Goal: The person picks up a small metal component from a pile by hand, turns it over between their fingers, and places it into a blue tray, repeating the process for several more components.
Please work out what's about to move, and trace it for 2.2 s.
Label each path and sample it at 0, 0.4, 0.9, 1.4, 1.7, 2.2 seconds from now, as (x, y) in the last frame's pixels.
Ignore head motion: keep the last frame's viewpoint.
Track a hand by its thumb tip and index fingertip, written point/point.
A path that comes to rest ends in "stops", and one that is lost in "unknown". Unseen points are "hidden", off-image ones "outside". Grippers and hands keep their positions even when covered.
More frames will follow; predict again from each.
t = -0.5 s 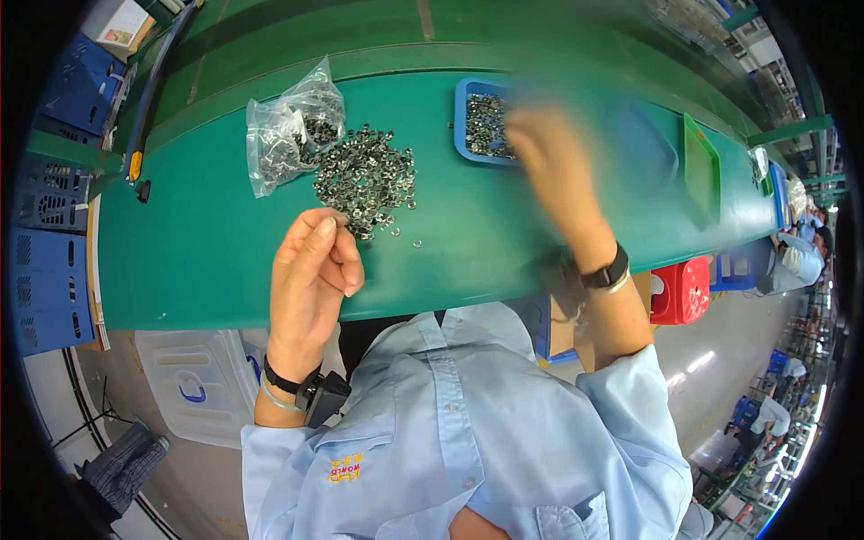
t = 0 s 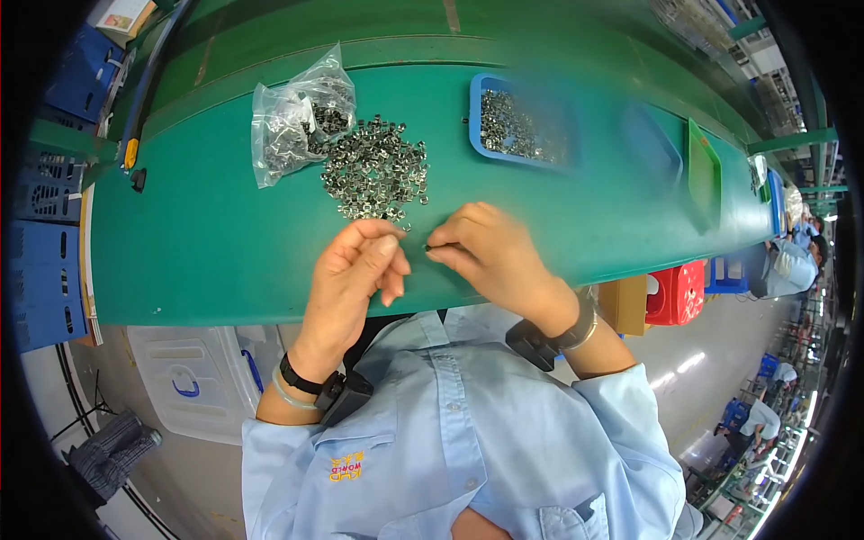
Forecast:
small dark metal component: (428, 248) (454, 254) (465, 252) (466, 256) (464, 258) (464, 251)
left hand: (386, 237)/(401, 238) (442, 247)/(451, 258) (453, 246)/(462, 258) (454, 248)/(457, 257) (452, 249)/(453, 261) (447, 243)/(450, 253)
right hand: (439, 256)/(442, 243) (466, 259)/(471, 249) (474, 261)/(481, 250) (473, 266)/(478, 254) (472, 268)/(478, 259) (471, 258)/(476, 250)

